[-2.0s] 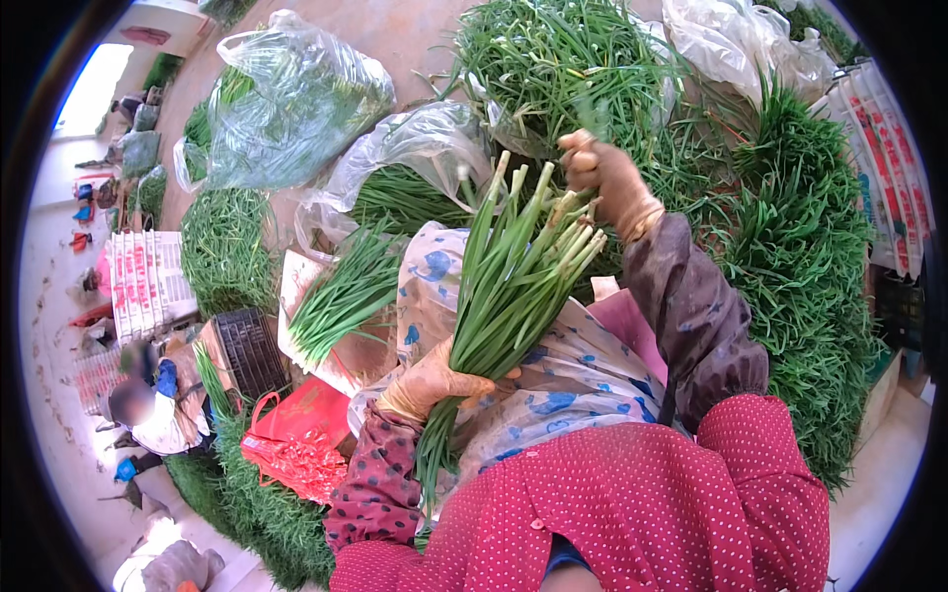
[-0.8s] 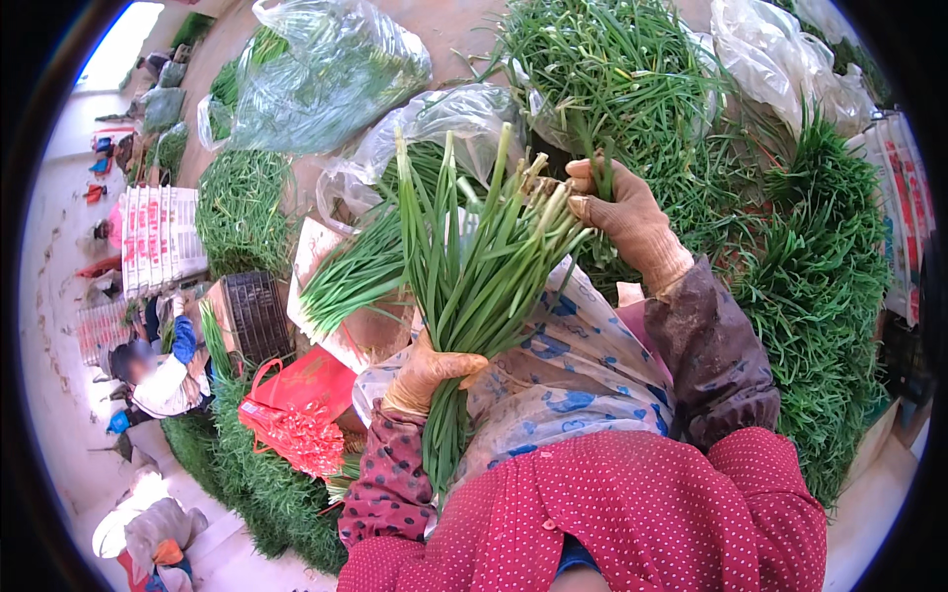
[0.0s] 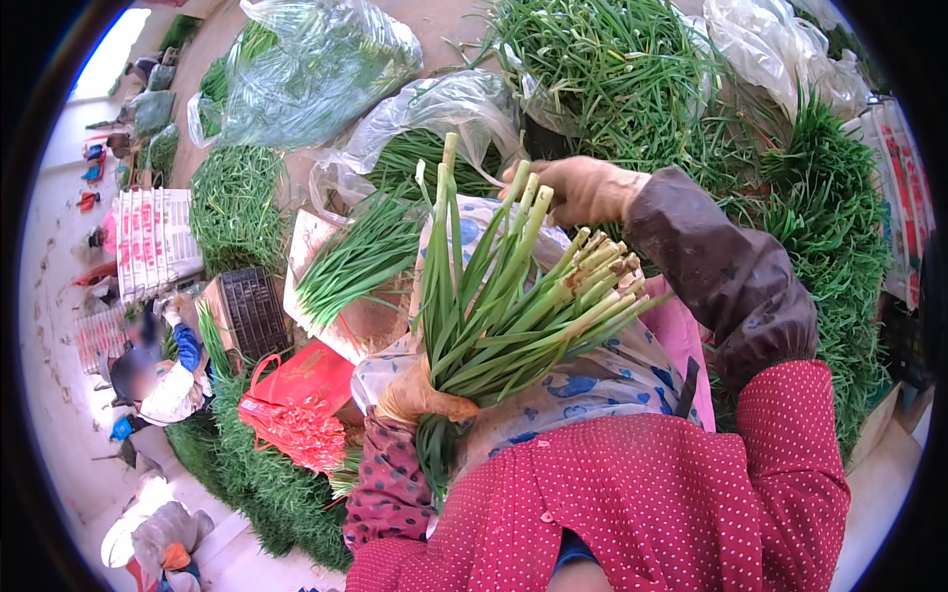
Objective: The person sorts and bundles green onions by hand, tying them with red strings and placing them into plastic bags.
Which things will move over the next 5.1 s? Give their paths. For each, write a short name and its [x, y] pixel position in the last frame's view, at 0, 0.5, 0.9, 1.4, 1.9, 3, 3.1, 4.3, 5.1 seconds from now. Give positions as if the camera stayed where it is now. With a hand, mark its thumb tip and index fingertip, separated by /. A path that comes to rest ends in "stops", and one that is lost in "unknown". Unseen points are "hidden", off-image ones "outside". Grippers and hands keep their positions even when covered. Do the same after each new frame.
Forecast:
bunch of green onions: [486, 337] [427, 305] [416, 303] [437, 315] [446, 311] [490, 313] [491, 314] [399, 301] [486, 321]
left hand: [477, 414]/[491, 352] [427, 380]/[456, 352] [422, 368]/[454, 333] [451, 376]/[469, 334] [463, 369]/[472, 319] [505, 387]/[507, 333] [506, 388]/[508, 332] [426, 372]/[442, 321] [459, 424]/[458, 360]
right hand: [550, 219]/[512, 195] [609, 136]/[602, 122] [584, 126]/[575, 113] [526, 184]/[506, 175] [495, 185]/[483, 162] [528, 44]/[524, 13] [497, 56]/[489, 23] [529, 173]/[494, 204] [494, 175]/[430, 215]

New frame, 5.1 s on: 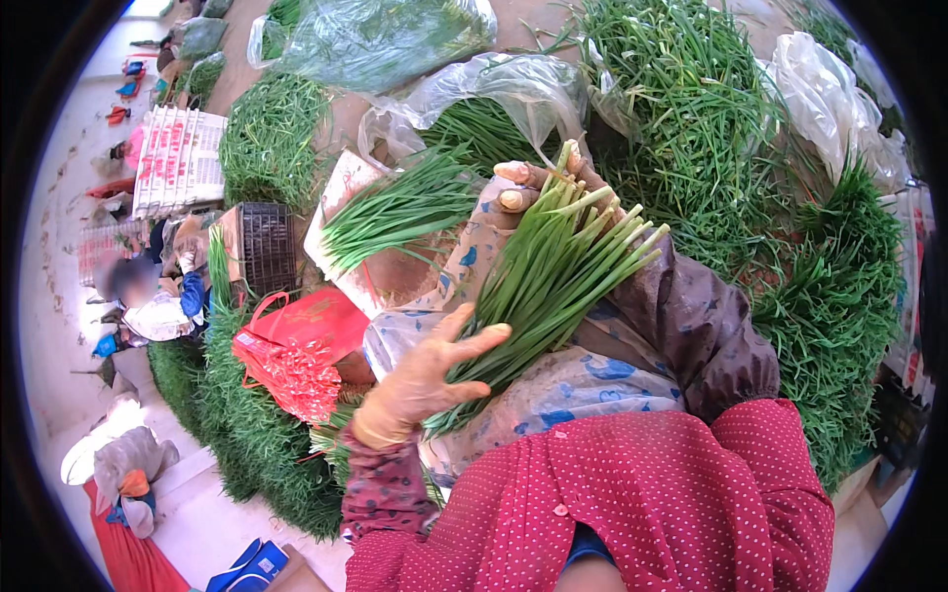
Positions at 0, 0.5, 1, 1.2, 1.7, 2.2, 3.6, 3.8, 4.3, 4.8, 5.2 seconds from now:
bunch of green onions: [541, 289] [535, 291] [539, 289] [536, 294] [547, 288] [544, 290] [550, 287] [552, 287] [567, 283] [564, 301] [558, 313]
left hand: [484, 391]/[498, 324] [509, 266]/[496, 234] [493, 259]/[488, 237] [495, 263]/[489, 239] [503, 260]/[500, 244] [494, 262]/[491, 244] [512, 255]/[500, 225] [524, 259]/[497, 217] [544, 269]/[513, 229] [543, 293]/[555, 259] [545, 284]/[574, 280]
right hand: [581, 149]/[507, 171] [596, 125]/[540, 154] [565, 217]/[558, 193] [535, 232]/[529, 202] [563, 151]/[559, 151] [644, 118]/[645, 99] [565, 172]/[544, 146] [556, 213]/[544, 187] [642, 119]/[632, 113] [595, 268]/[585, 178] [547, 232]/[540, 195]

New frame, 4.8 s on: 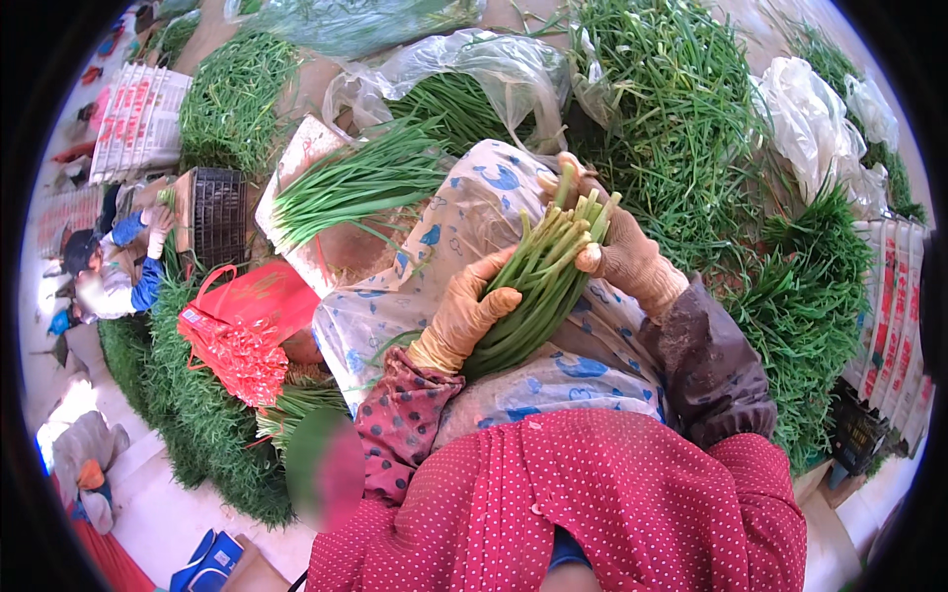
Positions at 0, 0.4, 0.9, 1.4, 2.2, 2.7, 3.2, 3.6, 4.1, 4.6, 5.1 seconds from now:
bunch of green onions: [536, 293] [530, 306] [643, 16] [402, 271] [444, 333] [409, 279] [355, 226] [345, 226] [370, 276] [392, 278] [412, 275]
left hand: [516, 284]/[527, 247] [517, 274]/[545, 270] [357, 310]/[356, 250] [306, 260]/[407, 121] [417, 304]/[473, 216] [371, 207]/[377, 155] [288, 193]/[277, 162] [349, 215]/[332, 168] [374, 258]/[358, 212] [411, 278]/[412, 229] [434, 266]/[433, 210]
right hand: [576, 262]/[567, 167] [532, 220]/[526, 180] unknown

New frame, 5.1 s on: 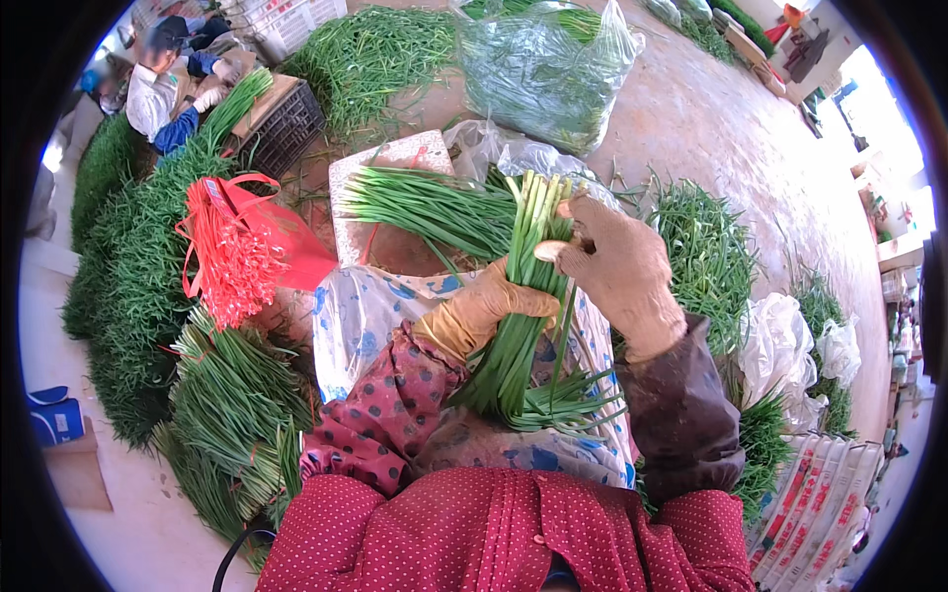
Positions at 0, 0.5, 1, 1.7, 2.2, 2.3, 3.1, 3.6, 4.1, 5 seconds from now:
bunch of green onions: [526, 303] [529, 307] [539, 311] [549, 306] [555, 315] [574, 285] [544, 265] [536, 290] [532, 299] [499, 292]
left hand: [556, 306]/[566, 272] [564, 311]/[562, 261] [555, 331]/[570, 299] [566, 336]/[581, 302] [552, 339]/[598, 307] [556, 308]/[579, 240] [547, 226]/[590, 195] [534, 254]/[572, 243] [538, 260]/[572, 259] [485, 227]/[508, 197]
right hand: [559, 249]/[573, 219] [563, 244]/[574, 241] [772, 173]/[783, 160] [643, 172]/[640, 153] [567, 231]/[543, 192] [598, 170]/[582, 148] [540, 174]/[538, 73] [519, 204]/[503, 129] [543, 192]/[527, 176] [527, 282]/[532, 207]

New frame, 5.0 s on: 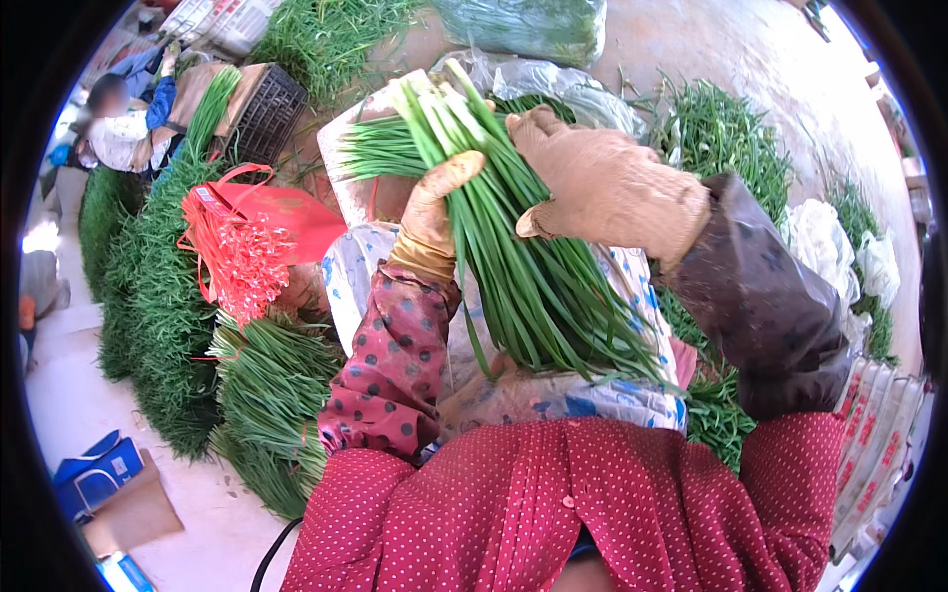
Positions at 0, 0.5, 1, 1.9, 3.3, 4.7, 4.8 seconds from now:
bunch of green onions: [504, 229] [477, 255] [370, 228] [336, 253] [422, 154] [446, 168] [446, 168]
clear plastic bag of green onions: [541, 96] [541, 96] [541, 96] [541, 96] [541, 96] [515, 91] [516, 90]
left hand: [469, 160]/[492, 121] [405, 159]/[407, 131] [272, 197]/[268, 139] [237, 248]/[213, 184] [398, 177]/[390, 174] [405, 162]/[394, 147] [405, 162]/[393, 147]
right hand: [533, 213]/[522, 126] [489, 228]/[479, 165] [471, 162]/[477, 89] [462, 217]/[462, 224] [409, 166]/[399, 128] [523, 90]/[533, 85] [518, 93]/[527, 86]

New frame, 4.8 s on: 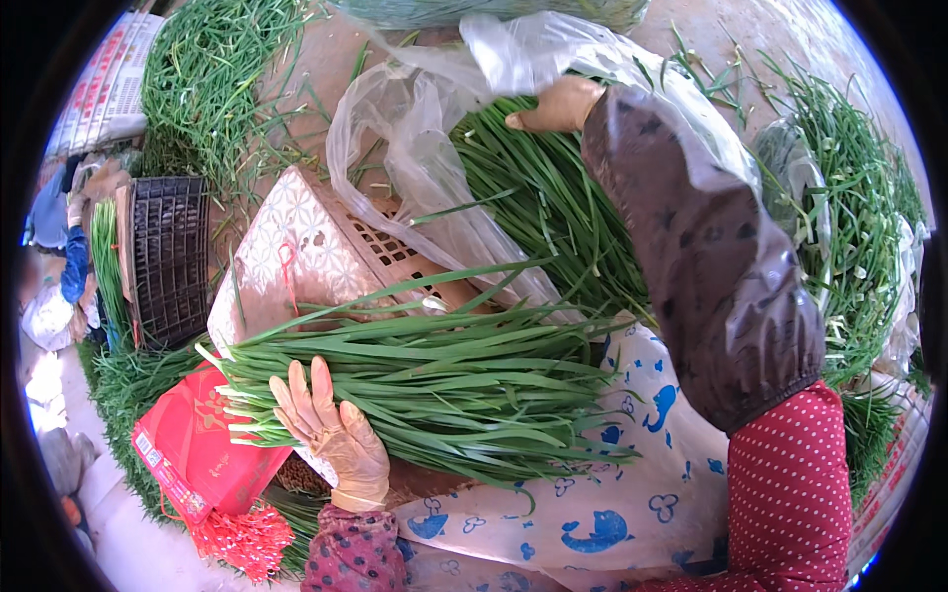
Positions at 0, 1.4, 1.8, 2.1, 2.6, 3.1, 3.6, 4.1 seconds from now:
bunch of green onions: hidden [574, 166] [590, 162] [574, 176] [598, 193] [655, 239] [797, 308] [864, 488]
clear plastic bag of green onions: [526, 170] [535, 174] [610, 167] stops
left hand: [346, 403]/[315, 363] [342, 411]/[309, 370] [336, 423]/[286, 363] [576, 206]/[510, 182] [570, 134]/[565, 122] [705, 219]/[647, 161] [815, 91]/[801, 121] unknown
right hand: [515, 118]/[526, 92] [530, 133]/[527, 93] [540, 136]/[526, 93] [547, 127]/[524, 85] [565, 171]/[533, 97] [635, 256]/[651, 162] [822, 237]/[784, 194] unknown

